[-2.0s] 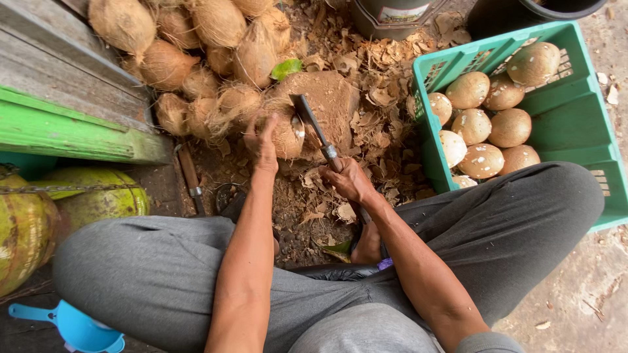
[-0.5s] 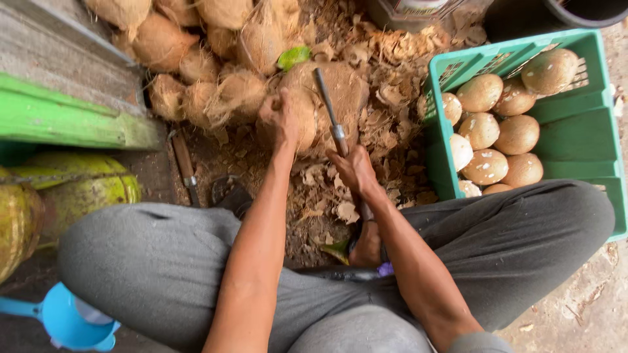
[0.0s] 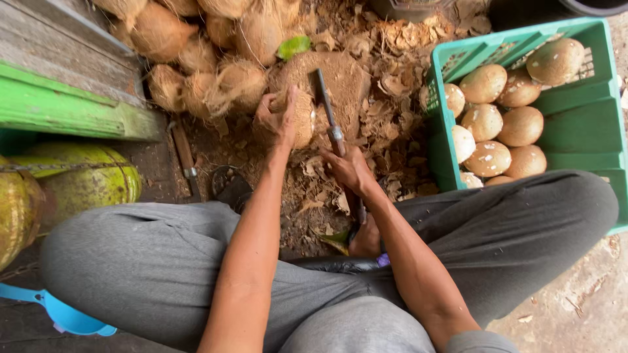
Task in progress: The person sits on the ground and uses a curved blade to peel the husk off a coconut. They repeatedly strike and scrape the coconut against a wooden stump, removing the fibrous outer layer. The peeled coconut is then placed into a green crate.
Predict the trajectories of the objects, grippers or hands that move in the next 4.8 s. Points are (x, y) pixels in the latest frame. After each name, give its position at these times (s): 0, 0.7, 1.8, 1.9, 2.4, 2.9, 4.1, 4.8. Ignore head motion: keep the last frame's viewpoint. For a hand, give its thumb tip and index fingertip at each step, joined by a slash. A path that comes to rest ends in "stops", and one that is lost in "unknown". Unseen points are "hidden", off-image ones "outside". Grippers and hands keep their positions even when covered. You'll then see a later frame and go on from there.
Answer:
left hand: (287, 89)/(281, 97) (275, 87)/(278, 97) (276, 85)/(275, 92) (279, 88)/(274, 96) (276, 95)/(273, 99) (276, 96)/(277, 100) (279, 93)/(275, 100) (280, 93)/(281, 103)
right hand: (326, 156)/(328, 158) (332, 144)/(341, 162) (328, 151)/(329, 161) (328, 147)/(337, 161) (329, 154)/(338, 160) (326, 149)/(336, 162) (321, 147)/(328, 165) (329, 146)/(332, 158)

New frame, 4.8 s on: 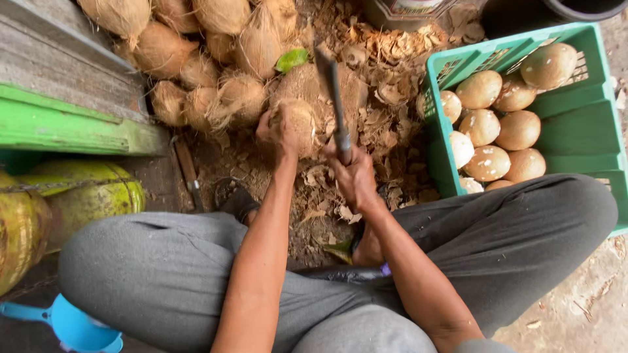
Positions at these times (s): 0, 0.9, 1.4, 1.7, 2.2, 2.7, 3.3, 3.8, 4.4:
partly shelled brown coconut: (291, 127) (285, 133) (280, 132) (280, 129) (282, 123) (283, 128) (284, 139) (285, 134) (287, 129)
cleaver with dark wooden handle: (342, 141) (334, 149) (329, 147) (343, 137) (336, 146) (327, 143) (346, 141) (333, 149) (334, 146)
left hand: (281, 104)/(282, 114) (268, 118)/(274, 123) (271, 109)/(268, 129) (271, 107)/(271, 115) (271, 101)/(269, 120) (275, 103)/(276, 111) (271, 109)/(272, 128) (288, 114)/(271, 112) (274, 102)/(274, 125)
right hand: (330, 153)/(333, 166) (322, 165)/(335, 177) (319, 166)/(329, 179) (328, 151)/(343, 170) (322, 151)/(328, 166) (319, 157)/(324, 171) (332, 151)/(344, 165) (325, 169)/(331, 179) (324, 163)/(337, 178)

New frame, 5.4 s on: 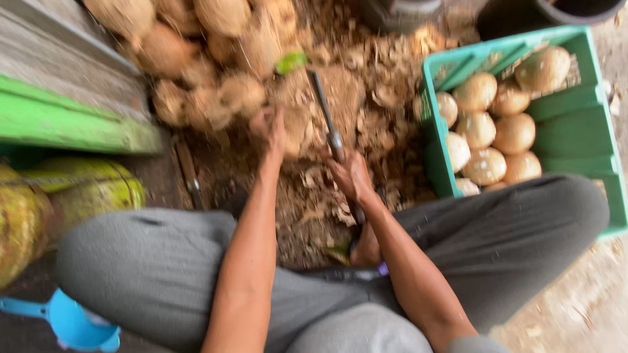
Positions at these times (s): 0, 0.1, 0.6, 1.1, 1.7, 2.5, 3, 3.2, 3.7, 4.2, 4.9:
partly shelled brown coconut: (287, 130) (284, 135) (275, 133) (279, 134) (279, 133) (280, 130) (276, 128) (277, 130) (288, 132) (282, 128) (283, 125)
cleaver with dark wooden handle: (335, 139) (337, 144) (325, 151) (331, 147) (339, 148) (330, 139) (348, 138) (366, 130) (329, 151) (347, 134) (381, 83)
left hand: (277, 107)/(280, 121) (271, 104)/(276, 122) (268, 111)/(269, 116) (269, 104)/(267, 127) (269, 106)/(272, 127) (281, 121)/(269, 109) (281, 116)/(267, 105) (277, 113)/(263, 107) (286, 117)/(275, 112) (269, 107)/(270, 110) (271, 99)/(275, 107)
right hand: (327, 158)/(330, 164) (330, 160)/(330, 165) (320, 169)/(335, 176) (321, 164)/(323, 173) (324, 154)/(330, 170) (321, 155)/(329, 169) (341, 152)/(342, 159) (351, 139)/(357, 156) (322, 164)/(327, 171) (333, 147)/(340, 165) (358, 94)/(365, 116)

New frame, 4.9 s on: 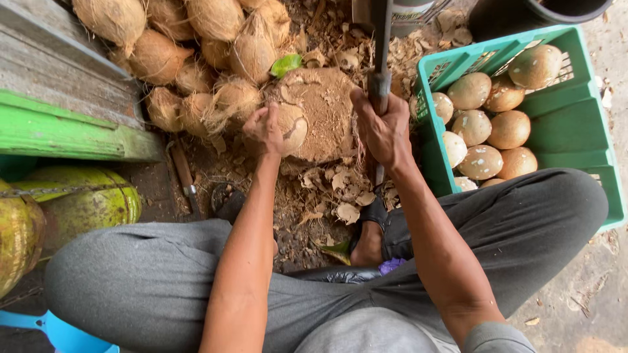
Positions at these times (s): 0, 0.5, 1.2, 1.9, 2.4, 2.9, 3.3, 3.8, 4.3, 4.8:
cleaver with dark wooden handle: (379, 84) (347, 144) (332, 145) (334, 147) (347, 132) (340, 146) (325, 153) (333, 161) (339, 157) (335, 149)
left hand: (269, 104)/(273, 112) (273, 104)/(276, 119) (266, 109)/(270, 118) (279, 112)/(268, 120) (269, 111)/(268, 116) (269, 111)/(266, 110) (276, 110)/(272, 111) (273, 113)/(272, 114) (280, 115)/(265, 115) (274, 113)/(273, 115)
right hand: (356, 97)/(364, 118) (332, 154)/(345, 169) (321, 157)/(329, 175) (324, 160)/(332, 166) (334, 152)/(340, 163) (322, 155)/(327, 167) (328, 150)/(328, 166) (323, 168)/(328, 179) (332, 166)/(338, 170) (321, 158)/(334, 173)

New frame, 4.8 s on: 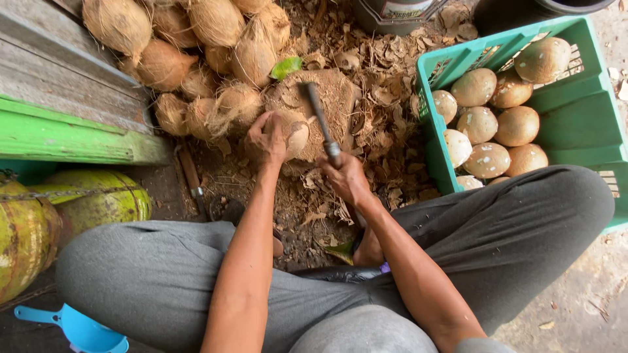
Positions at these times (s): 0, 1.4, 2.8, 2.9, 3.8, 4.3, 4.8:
cleaver with dark wooden handle: (332, 149) (346, 142) (322, 160) (326, 155) (344, 139) (372, 103) (357, 144)
left hand: (273, 116)/(273, 118) (275, 122)/(280, 133) (288, 119)/(275, 124) (288, 120)/(274, 122) (286, 119)/(270, 112) (292, 111)/(284, 116) (287, 110)/(284, 117)
right hand: (319, 158)/(331, 172) (332, 158)/(337, 168) (316, 169)/(322, 179) (319, 174)/(324, 182) (334, 157)/(343, 168) (358, 119)/(363, 129) (340, 155)/(347, 172)

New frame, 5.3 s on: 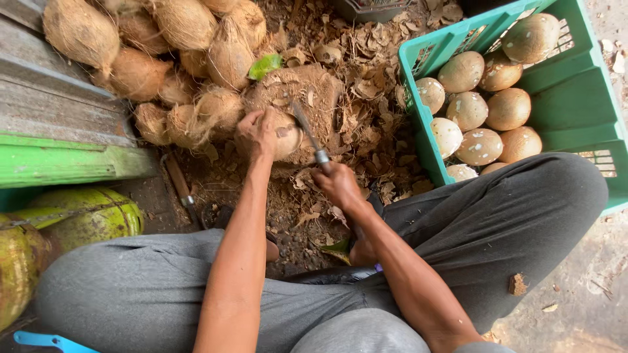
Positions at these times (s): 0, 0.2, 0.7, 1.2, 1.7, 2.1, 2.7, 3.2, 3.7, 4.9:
cleaver with dark wooden handle: (322, 157) (336, 140) (324, 161) (329, 155) (330, 154) (345, 139) (323, 157) (325, 156) (325, 151) (337, 152)
left hand: (269, 108)/(269, 118) (268, 112)/(267, 130) (289, 120)/(266, 123) (287, 128)/(280, 113) (305, 127)/(278, 115) (276, 105)/(270, 117) (276, 107)/(272, 127) (271, 105)/(271, 124) (267, 113)/(267, 124) (260, 120)/(263, 126)
right hand: (316, 173)/(317, 176) (322, 161)/(323, 173) (318, 176)/(319, 178) (322, 170)/(333, 179) (321, 169)/(333, 176) (330, 154)/(335, 164) (311, 167)/(313, 173) (313, 160)/(317, 171) (313, 166)/(324, 174) (318, 161)/(322, 178)

